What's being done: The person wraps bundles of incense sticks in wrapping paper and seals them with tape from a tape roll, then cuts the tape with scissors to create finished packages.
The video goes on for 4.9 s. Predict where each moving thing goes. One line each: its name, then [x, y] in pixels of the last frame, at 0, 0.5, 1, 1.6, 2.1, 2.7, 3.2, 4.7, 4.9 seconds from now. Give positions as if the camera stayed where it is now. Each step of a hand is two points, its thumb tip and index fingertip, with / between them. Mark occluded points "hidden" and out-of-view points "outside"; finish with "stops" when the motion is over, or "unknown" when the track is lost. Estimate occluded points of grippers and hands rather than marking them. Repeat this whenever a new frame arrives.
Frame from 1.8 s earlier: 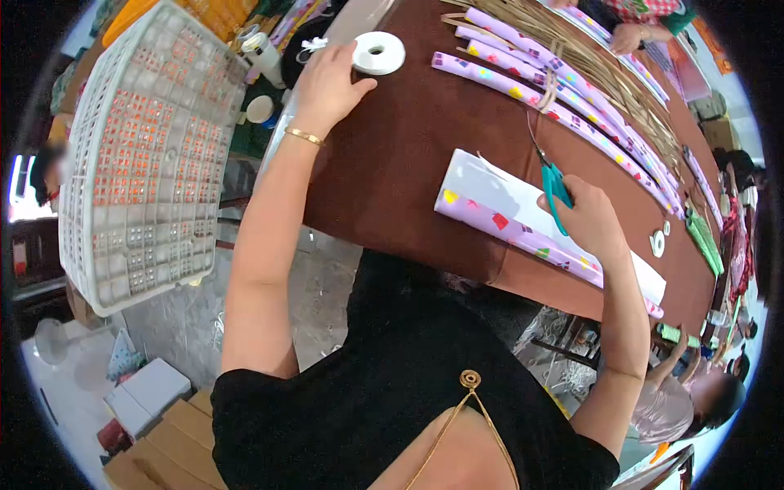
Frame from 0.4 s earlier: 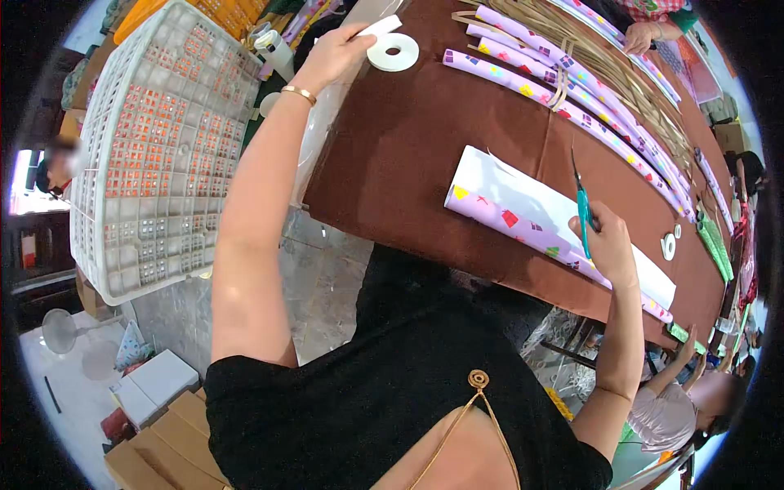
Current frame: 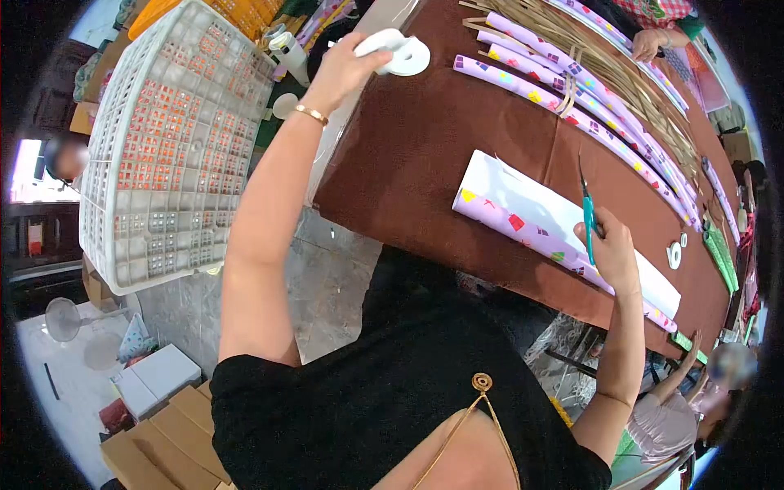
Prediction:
teal-handled scissors: [587, 206] [587, 189] [591, 129] [605, 144] [594, 133] [600, 141] [598, 155] [637, 163] [649, 163]
white tape roll: [379, 43] [385, 77] [517, 157] [523, 143] [524, 139] [542, 144] [554, 157] [605, 162] [576, 162]
white tape roll: [387, 54] [416, 79] stops
left hand: [385, 48]/[378, 46] [360, 56]/[390, 59] [504, 118]/[534, 156] [511, 115]/[528, 113] [516, 119]/[532, 126] [528, 106]/[543, 129] [562, 151]/[558, 154] [590, 160]/[596, 162] [589, 155]/[589, 159]
right hand: [579, 227]/[590, 228] [569, 220]/[577, 211] [544, 156]/[542, 124] [554, 170]/[557, 148] [562, 142]/[549, 134] [555, 155]/[562, 141] [560, 166]/[569, 150] [630, 164]/[608, 148] [608, 154]/[605, 140]

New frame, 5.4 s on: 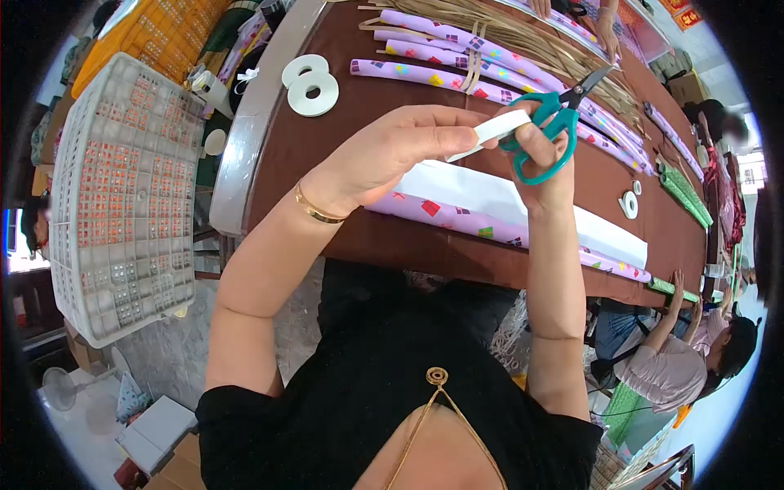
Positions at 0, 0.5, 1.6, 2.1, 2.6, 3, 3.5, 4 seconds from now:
teal-handled scissors: [561, 105] [538, 118] [588, 129] [598, 145] [595, 143] [592, 143] [576, 139] [581, 145]
white tape roll: [490, 132] [506, 123] [507, 122] [518, 142] [510, 137] [500, 139] [485, 139] [491, 144]
left hand: [470, 135]/[490, 131] [484, 137]/[505, 116] [498, 116]/[515, 109] [491, 140]/[513, 130] [473, 131]/[503, 126] [461, 116]/[488, 128] [448, 130]/[479, 130] [452, 139]/[483, 135]
right hand: [525, 125]/[513, 110] [530, 116]/[509, 115] [546, 131]/[540, 111] [538, 152]/[543, 136] [535, 143]/[539, 134] [530, 148]/[535, 132] [515, 148]/[521, 134] [518, 152]/[524, 139]

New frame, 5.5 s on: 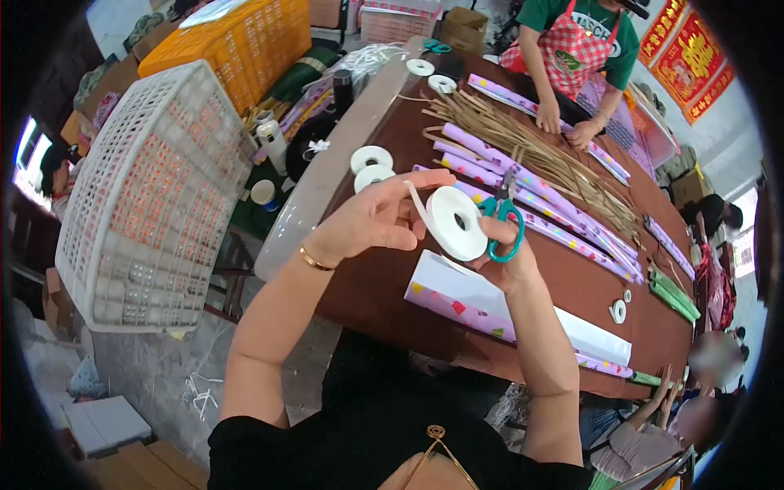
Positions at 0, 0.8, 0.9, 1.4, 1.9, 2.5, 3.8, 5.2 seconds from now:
teal-handled scissors: [503, 208] [390, 223] [379, 224] [369, 213] [382, 200] [427, 204] stops
white tape roll: [457, 223] [362, 183] [363, 185] [374, 185] [365, 181] [341, 190] stops
left hand: [422, 241]/[447, 178] [330, 162]/[351, 169] [329, 164]/[349, 170] [342, 172]/[351, 175] [337, 166]/[346, 172] [336, 210]/[343, 208] [426, 258]/[429, 251] [443, 298]/[428, 267]
right hand: [483, 221]/[463, 214] [399, 216]/[380, 259] [391, 212]/[376, 262] [377, 196]/[368, 255] [382, 198]/[383, 239] [430, 225]/[447, 203] [444, 258]/[442, 253] [433, 246]/[439, 252]

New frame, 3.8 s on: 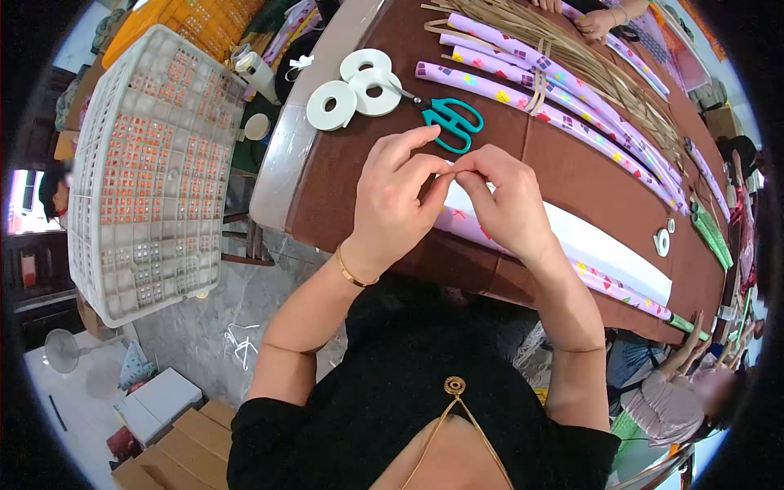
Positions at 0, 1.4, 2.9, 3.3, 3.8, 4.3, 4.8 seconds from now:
left hand: [440, 173]/[442, 163] [468, 220]/[447, 183] [465, 216]/[450, 184] [445, 168]/[441, 156] [449, 166]/[448, 148] [443, 166]/[444, 157] [449, 173]/[446, 168]
right hand: [464, 172]/[461, 166] [452, 156]/[461, 162] [464, 142]/[485, 153] [478, 140]/[479, 135] [477, 159]/[470, 137] [471, 168]/[460, 142] [467, 168]/[457, 139]

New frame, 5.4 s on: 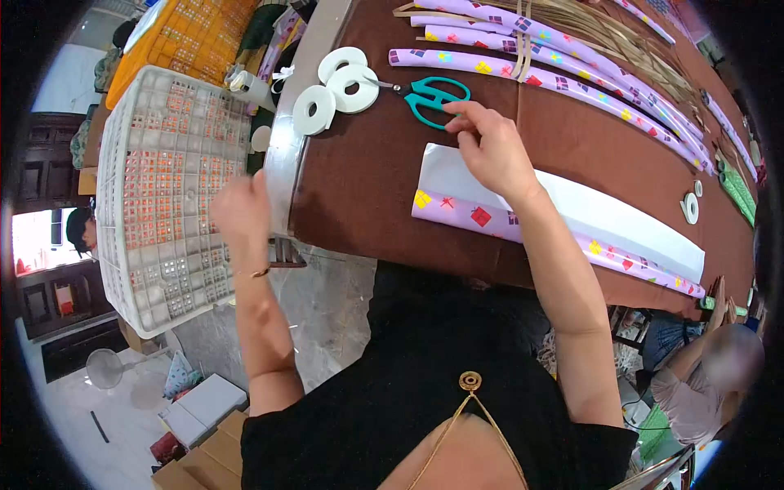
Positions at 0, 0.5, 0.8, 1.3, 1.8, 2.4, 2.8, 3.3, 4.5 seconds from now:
left hand: [255, 182]/[250, 184] [387, 157]/[388, 117] [416, 140]/[435, 110] [423, 135]/[432, 113] [438, 140]/[445, 127] [437, 140]/[445, 128] [437, 148]/[443, 122] [454, 206]/[452, 182] [441, 169]/[437, 143]
right hand: [466, 131]/[450, 109] [475, 121]/[459, 105] [470, 124]/[454, 108] [453, 145]/[439, 120] [452, 144]/[437, 120] [454, 144]/[437, 120] [456, 141]/[439, 118] [472, 118]/[462, 106] [466, 137]/[462, 129]

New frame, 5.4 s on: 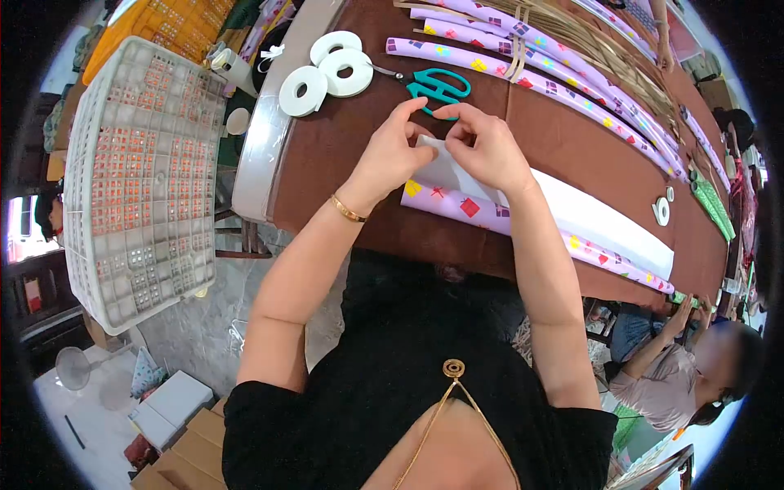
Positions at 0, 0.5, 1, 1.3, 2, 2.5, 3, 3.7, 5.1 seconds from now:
purple patterned wrapping paper roll: [551, 224] [552, 226] [556, 238] [556, 238] [556, 238] [556, 238] [556, 238] [556, 238] [512, 230]
white tape backing strip: hidden hidden hidden hidden [615, 254] [642, 248] [666, 276] [738, 320] hidden
left hand: [433, 152]/[423, 105] [434, 150]/[425, 104] [435, 143]/[418, 94] [467, 212]/[467, 181] [493, 239]/[504, 195] [474, 251]/[484, 213] [479, 249]/[495, 209] [481, 250]/[496, 210] [362, 169]/[354, 149]
right hand: [454, 140]/[442, 116] [452, 143]/[456, 141] [460, 131]/[464, 131] [492, 131]/[495, 137] [677, 249]/[678, 248] [581, 229]/[586, 234] [685, 259]/[679, 260] unknown

